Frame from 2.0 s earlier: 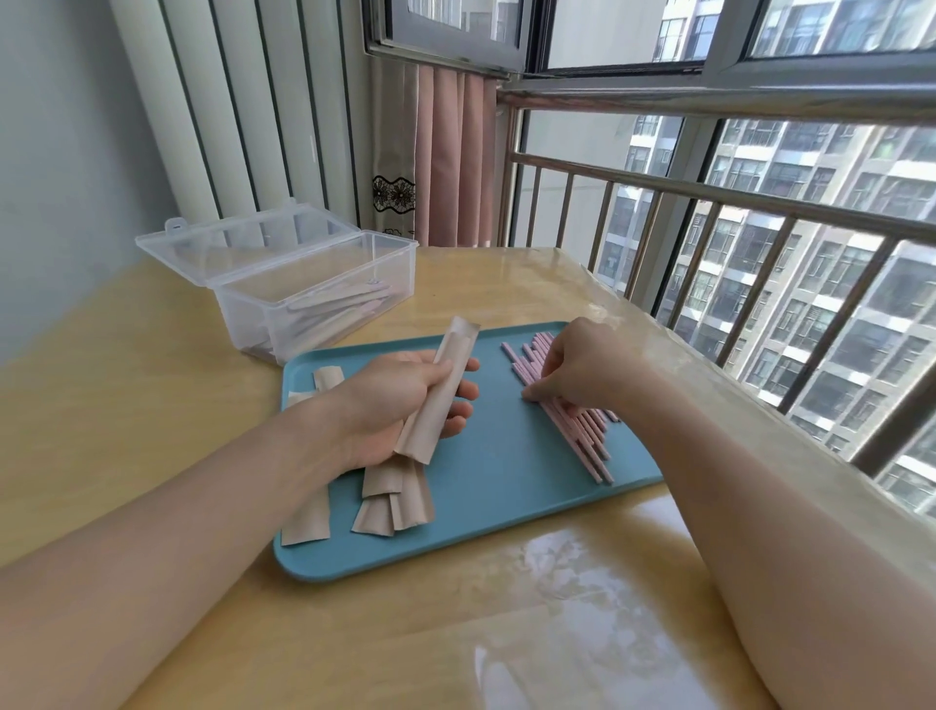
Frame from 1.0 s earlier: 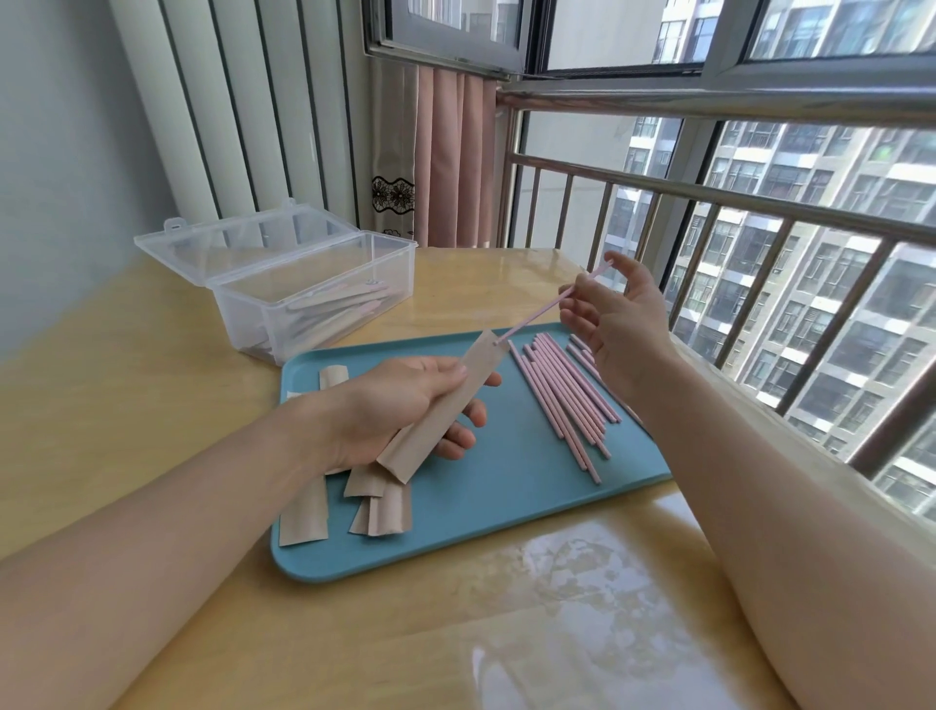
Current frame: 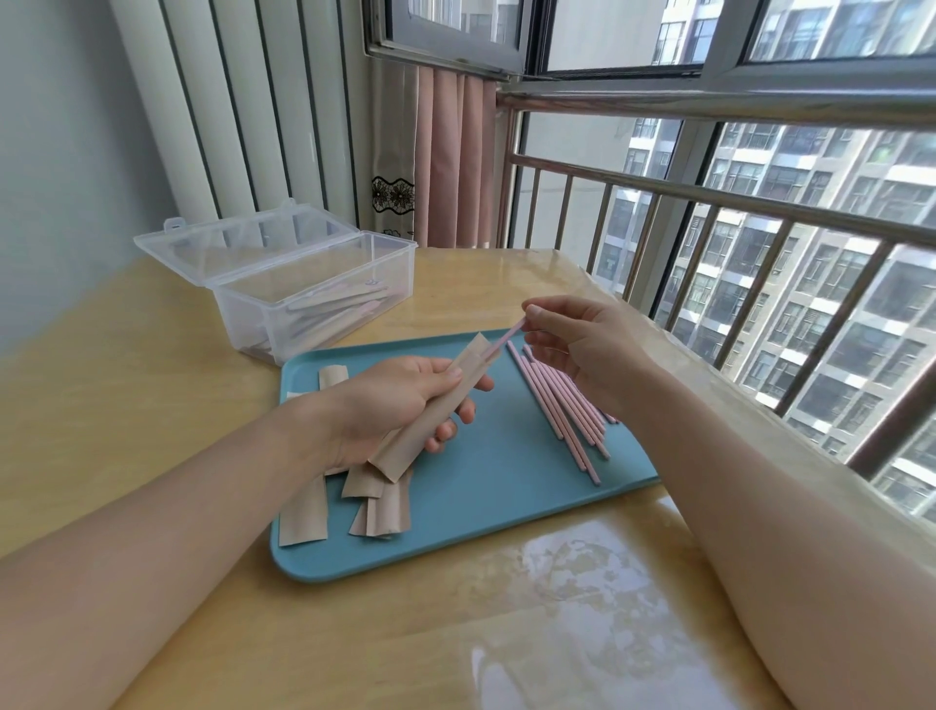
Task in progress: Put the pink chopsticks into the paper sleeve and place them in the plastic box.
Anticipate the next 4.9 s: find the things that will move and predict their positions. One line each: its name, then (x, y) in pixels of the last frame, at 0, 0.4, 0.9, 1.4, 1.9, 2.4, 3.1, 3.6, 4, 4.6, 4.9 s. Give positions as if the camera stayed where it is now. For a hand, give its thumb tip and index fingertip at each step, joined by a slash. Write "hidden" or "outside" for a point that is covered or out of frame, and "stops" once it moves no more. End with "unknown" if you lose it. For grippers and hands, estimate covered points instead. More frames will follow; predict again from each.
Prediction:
pink chopstick: (503, 341) (490, 348) (491, 353) (484, 338) (485, 343) (493, 346) (507, 354) (507, 352) (498, 347) stops
pink chopstick: hidden hidden hidden hidden (580, 420) (543, 321) (540, 318) (517, 336) (495, 342) stops
left hand: (459, 368)/(491, 389) (459, 367)/(491, 386) (462, 367)/(490, 389) (454, 359)/(478, 386) (455, 366)/(468, 391) (459, 370)/(467, 393) (472, 376)/(478, 394) (469, 377)/(478, 395) (463, 373)/(471, 389) stops
right hand: (531, 315)/(521, 313) (514, 334)/(501, 324) (505, 336)/(498, 336) (524, 387)/(568, 388) (528, 395)/(572, 384) (560, 283)/(548, 297) (549, 294)/(539, 311) (546, 300)/(539, 303) (520, 321)/(509, 319) (507, 336)/(501, 329) (512, 344)/(501, 331)

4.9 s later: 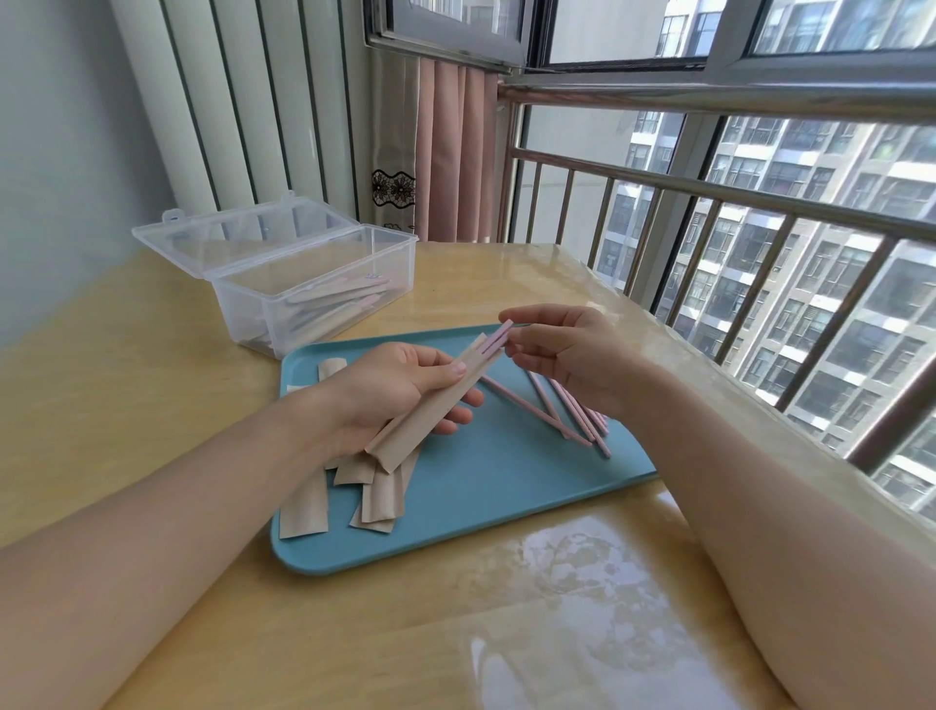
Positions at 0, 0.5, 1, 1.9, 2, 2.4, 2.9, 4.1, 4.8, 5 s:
brown paper sleeve: (433, 404) (429, 400) (393, 261) hidden hidden hidden hidden hidden hidden hidden
brown paper sleeve: (380, 492) (380, 492) (380, 492) (380, 492) (380, 492) (402, 457) (418, 415) (404, 423) stops
pink chopstick: (535, 411) (535, 411) (535, 411) (535, 411) (537, 408) (523, 406) (495, 389) (521, 307) (484, 338) (476, 342)
left hand: (464, 367)/(472, 384) (459, 362)/(468, 380) (318, 210)/(331, 243) (430, 354)/(384, 365) (447, 397)/(381, 391) (419, 394)/(400, 393) (421, 346)/(425, 357) (476, 348)/(498, 387) (465, 344)/(488, 387) (466, 344)/(492, 386)
right hand: (513, 338)/(502, 325) (508, 325)/(492, 324) (472, 239)/(472, 244) (474, 384)/(525, 373) (488, 389)/(539, 384) (509, 372)/(543, 381) (484, 350)/(484, 369) (529, 284)/(527, 295) (518, 309)/(502, 305) (503, 315)/(485, 316)

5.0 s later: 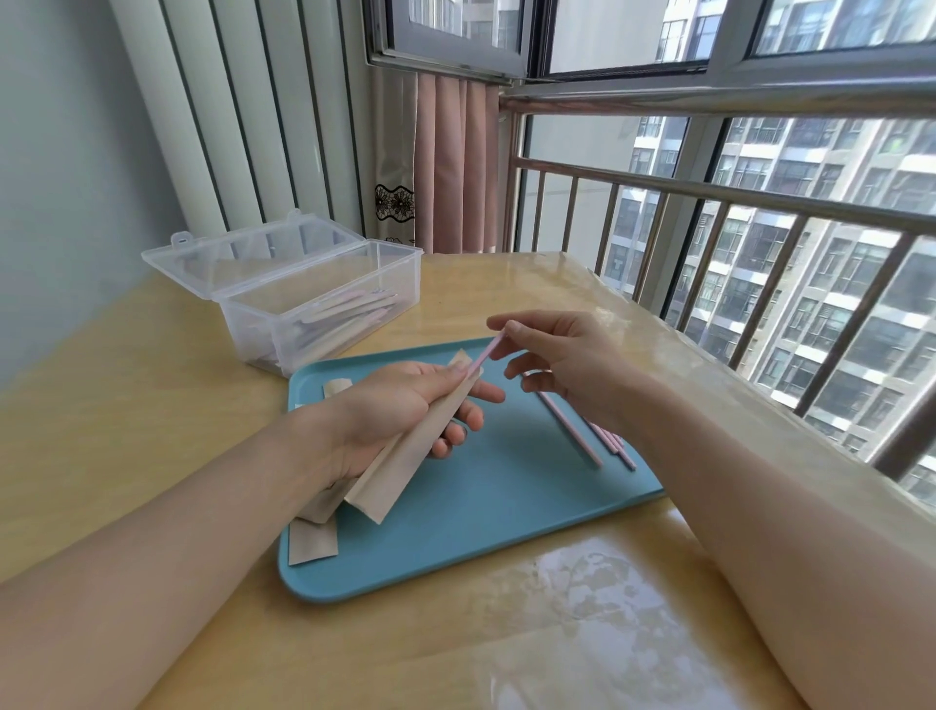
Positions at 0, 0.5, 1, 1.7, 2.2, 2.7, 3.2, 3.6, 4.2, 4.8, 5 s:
pink chopstick: (484, 354) (485, 363) (475, 365) (502, 371) (495, 366) (490, 368) (492, 376) (497, 366) (482, 361) (473, 360) (473, 361)
pink chopstick: (563, 419) (563, 419) (552, 425) (532, 322) (515, 327) (508, 336) (511, 346) (501, 354) (479, 357) (468, 357) (468, 356)
left hand: (473, 359)/(500, 400) (480, 359)/(502, 405) (475, 371)/(485, 413) (492, 380)/(505, 412) (487, 373)/(502, 405) (484, 373)/(500, 402) (488, 378)/(500, 407) (487, 381)/(499, 410) (477, 370)/(489, 400) (471, 367)/(481, 391) (474, 363)/(485, 392)
right hand: (510, 327)/(491, 328) (553, 293)/(554, 324) (534, 396)/(560, 414) (541, 304)/(536, 308) (514, 326)/(506, 327) (496, 345)/(492, 348) (490, 352)/(486, 359) (524, 314)/(513, 331) (504, 313)/(479, 339) (487, 344)/(462, 339) (487, 344)/(466, 347)

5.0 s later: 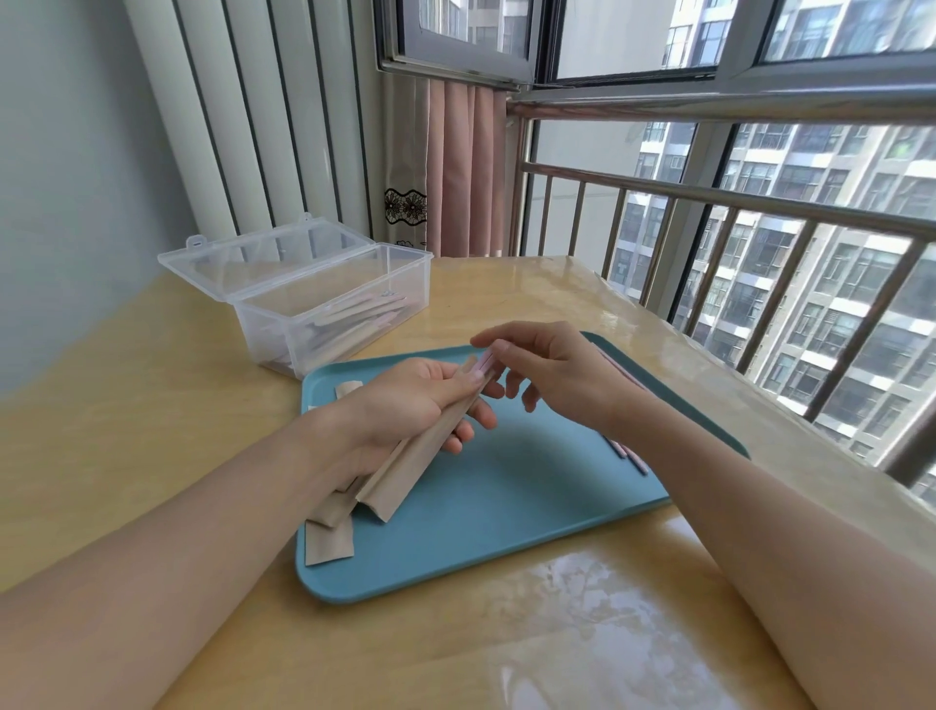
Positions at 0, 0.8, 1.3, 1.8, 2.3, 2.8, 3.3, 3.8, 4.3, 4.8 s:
brown paper sleeve: (420, 442) (341, 246) hidden hidden hidden hidden hidden hidden hidden hidden
brown paper sleeve: hidden (335, 440) (335, 440) (400, 445) (438, 400) (452, 408) (451, 416) (449, 420) (438, 427) (440, 428)
pink chopstick: hidden hidden hidden (580, 408) (563, 405) (540, 358) (558, 307) (558, 310) (530, 331) (515, 352)
left hand: (487, 367)/(496, 395) (284, 281)/(289, 293) (442, 404)/(380, 404) (444, 395)/(428, 408) (457, 364)/(464, 376) (470, 365)/(485, 370) (477, 353)/(510, 381) (478, 360)/(517, 384) (482, 376)/(501, 405) (480, 375)/(501, 405)
right hand: (499, 348)/(477, 350) (393, 201)/(398, 204) (439, 315)/(473, 320) (558, 392)/(591, 386) (542, 386)/(578, 381) (525, 335)/(518, 338) (569, 287)/(563, 295) (579, 279)/(568, 290) (529, 329)/(512, 333) (536, 326)/(526, 318)

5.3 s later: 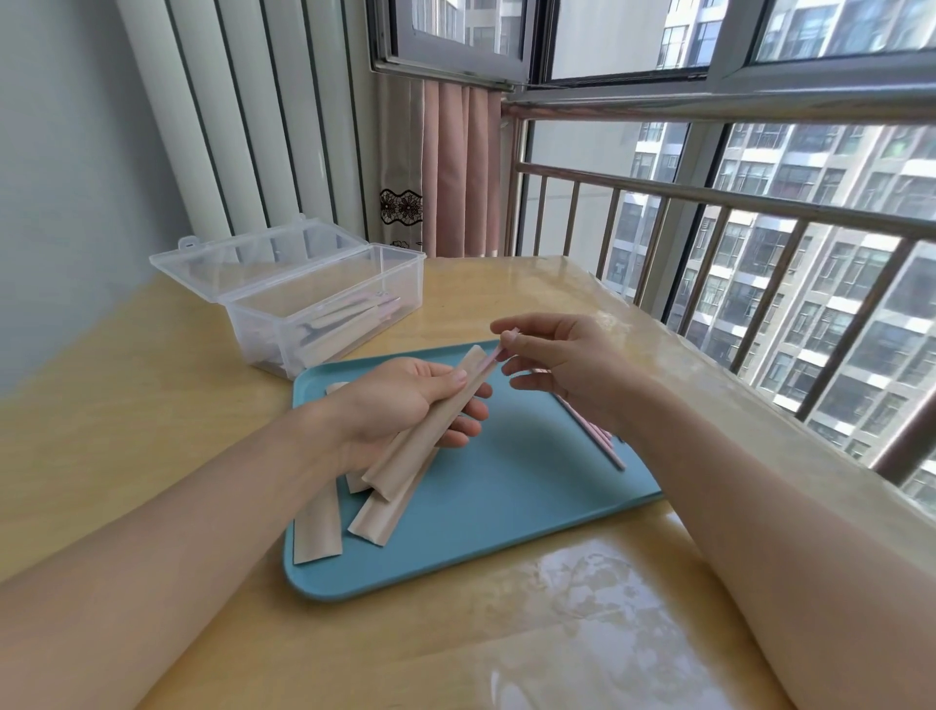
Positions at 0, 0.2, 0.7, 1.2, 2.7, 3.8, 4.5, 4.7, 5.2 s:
brown paper sleeve: (427, 425) (428, 427) (429, 423) (422, 422) (432, 436) (414, 441) (345, 221) (323, 273) hidden
pink chopstick: (494, 357) (491, 359) (486, 351) (484, 355) (499, 364) (474, 367) hidden hidden hidden
pink chopstick: (584, 425) (584, 425) (584, 425) (587, 424) (517, 338) (465, 364) hidden hidden hidden
left hand: (468, 371)/(487, 400) (469, 373)/(490, 402) (465, 371)/(486, 397) (461, 370)/(477, 399) (476, 380)/(499, 400) (474, 366)/(482, 379) (239, 230)/(253, 263) (253, 271)/(256, 297) (465, 419)/(389, 420)
right hand: (505, 337)/(493, 333) (501, 331)/(482, 344) (569, 372)/(563, 378) (559, 401)/(581, 395) (540, 316)/(538, 298) (484, 350)/(476, 349) (412, 189)/(414, 188) (361, 224)/(368, 232) (541, 378)/(594, 373)

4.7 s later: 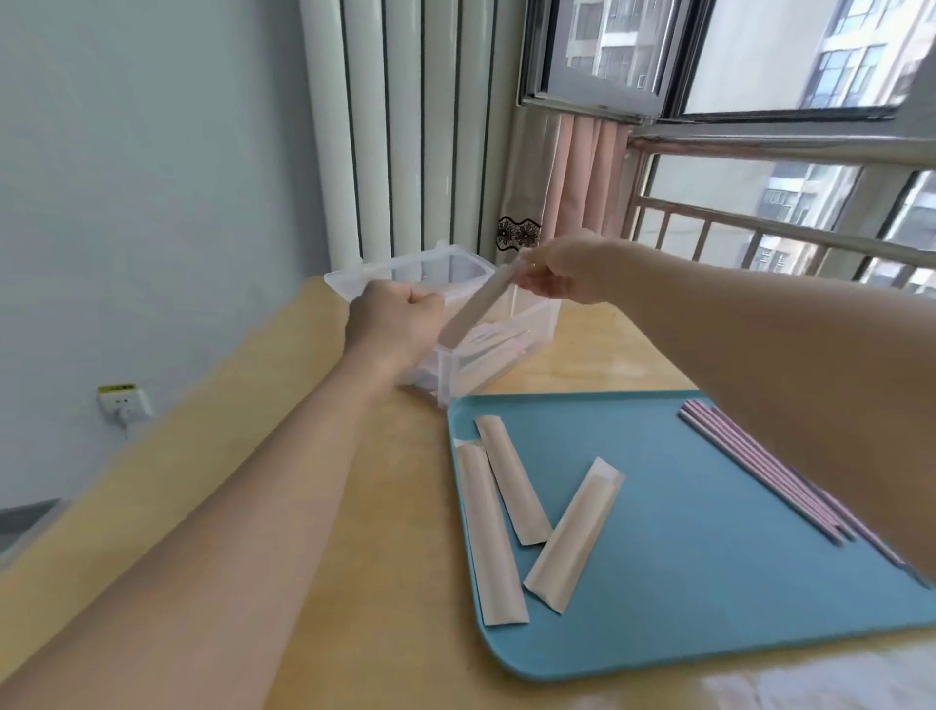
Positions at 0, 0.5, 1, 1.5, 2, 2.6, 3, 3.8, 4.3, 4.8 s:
brown paper sleeve: (575, 534) (575, 534) (640, 506) (628, 503) (636, 508) (632, 502) (629, 509) (621, 501) stops
pink chopstick: hidden hidden (762, 493) (731, 389) (724, 392) (730, 390) (701, 406) (667, 422) (658, 417) (653, 412)
pink chopstick: hidden hidden hidden (709, 476) (709, 476) (709, 476) (709, 476) (709, 476) (692, 480) (733, 452)
left hand: (430, 301)/(424, 325) (636, 482)/(551, 469) (656, 442)/(646, 467) (633, 428)/(666, 456) (656, 434)/(688, 461) (654, 430)/(679, 458) (657, 439)/(679, 478) (643, 429)/(666, 464) (644, 434)/(647, 463) (638, 428)/(643, 453)
right hand: (522, 259)/(523, 266) (710, 444)/(781, 450) (722, 461)/(778, 465) (739, 379)/(733, 383) (727, 377)/(719, 395) (720, 386)/(715, 401) (732, 377)/(732, 361) (692, 403)/(684, 427) (659, 442)/(729, 464) (700, 431)/(717, 457)

